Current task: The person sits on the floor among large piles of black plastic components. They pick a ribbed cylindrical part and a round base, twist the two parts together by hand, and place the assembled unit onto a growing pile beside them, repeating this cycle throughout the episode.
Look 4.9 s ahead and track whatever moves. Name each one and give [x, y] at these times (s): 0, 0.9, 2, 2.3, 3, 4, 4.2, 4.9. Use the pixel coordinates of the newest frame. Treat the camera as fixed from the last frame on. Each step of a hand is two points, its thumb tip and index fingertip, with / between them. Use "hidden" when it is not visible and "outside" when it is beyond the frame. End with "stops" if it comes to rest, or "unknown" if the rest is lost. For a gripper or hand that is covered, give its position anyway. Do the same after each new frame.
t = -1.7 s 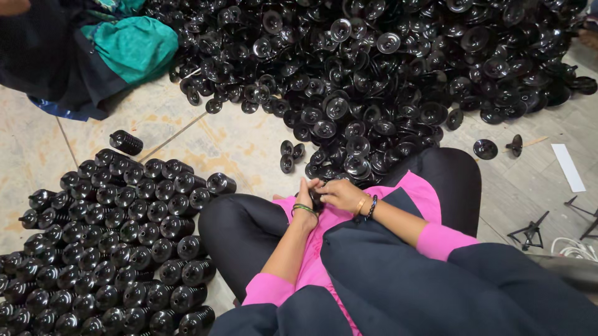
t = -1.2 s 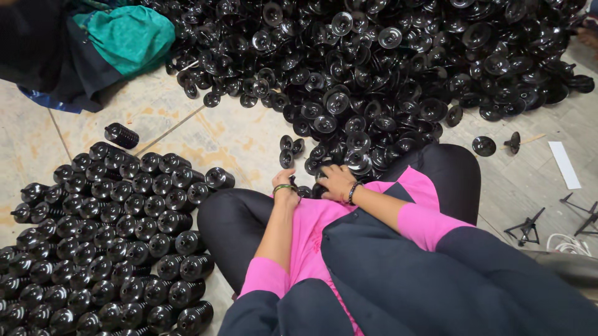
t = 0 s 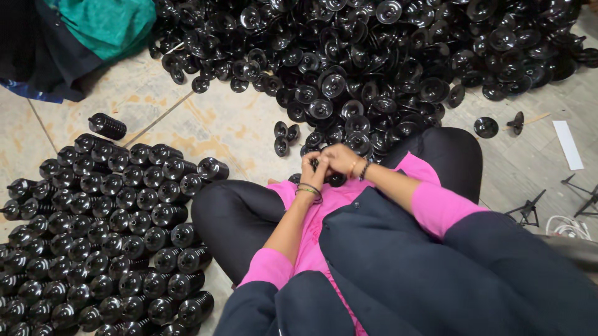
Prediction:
black ribbed stack of plastic discs: [316, 165] [306, 164] [283, 150] [285, 154] [268, 154] [282, 148] [269, 154] [292, 156]
small black plastic disc: [293, 133] [293, 133] [293, 133] [293, 133] hidden [299, 134] [300, 138] [304, 149]
left hand: [327, 154]/[319, 149] [301, 149]/[303, 148] [269, 138]/[273, 136] [280, 140]/[281, 137] [255, 139]/[255, 143] [287, 137]/[278, 135] [264, 136]/[259, 142] [289, 141]/[289, 140]
right hand: [315, 158]/[316, 164] [314, 160]/[309, 156] [293, 144]/[287, 135] [294, 147]/[288, 138] [271, 122]/[268, 114] [289, 132]/[288, 129] [292, 131]/[288, 123] [310, 150]/[303, 141]

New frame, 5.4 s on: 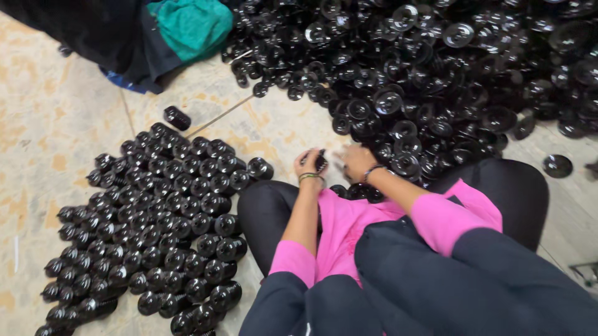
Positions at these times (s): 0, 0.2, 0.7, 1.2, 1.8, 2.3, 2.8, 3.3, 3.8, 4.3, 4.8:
black ribbed stack of plastic discs: [317, 161] [321, 165] [326, 165] [336, 165] [342, 165] [342, 162] [343, 161] [344, 162] [342, 165] [343, 167] [348, 169]
round black plastic disc: hidden hidden hidden hidden hidden hidden hidden hidden hidden [409, 145] [361, 162]
left hand: [318, 145]/[306, 146] [321, 147]/[311, 149] [325, 147]/[320, 150] [340, 155]/[335, 153] [336, 150]/[338, 150] [331, 146]/[337, 145] [329, 147]/[338, 146] [329, 149]/[339, 147] [333, 149]/[336, 150] [339, 153]/[340, 154] [345, 159]/[344, 156]
right hand: [342, 166]/[335, 153] [352, 168]/[350, 167] [352, 165]/[350, 161] [353, 156]/[351, 155] [354, 157]/[352, 153] [352, 159]/[354, 152] [349, 164]/[355, 153] [346, 166]/[355, 152] [340, 174]/[347, 155] [402, 142]/[405, 138] [370, 160]/[365, 153]

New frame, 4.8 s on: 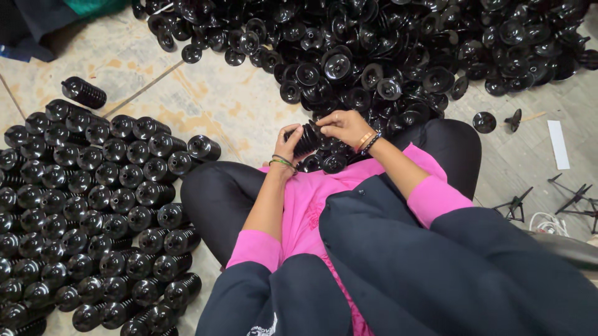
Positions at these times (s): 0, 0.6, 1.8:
black ribbed stack of plastic discs: [303, 140] [301, 137] [286, 130]
round black plastic disc: [316, 132] [314, 130] [294, 123]
left hand: [299, 130]/[297, 127] [294, 127]/[294, 124] [275, 119]/[276, 120]
right hand: [325, 129]/[319, 122] [324, 132]/[319, 126] [321, 111]/[321, 94]

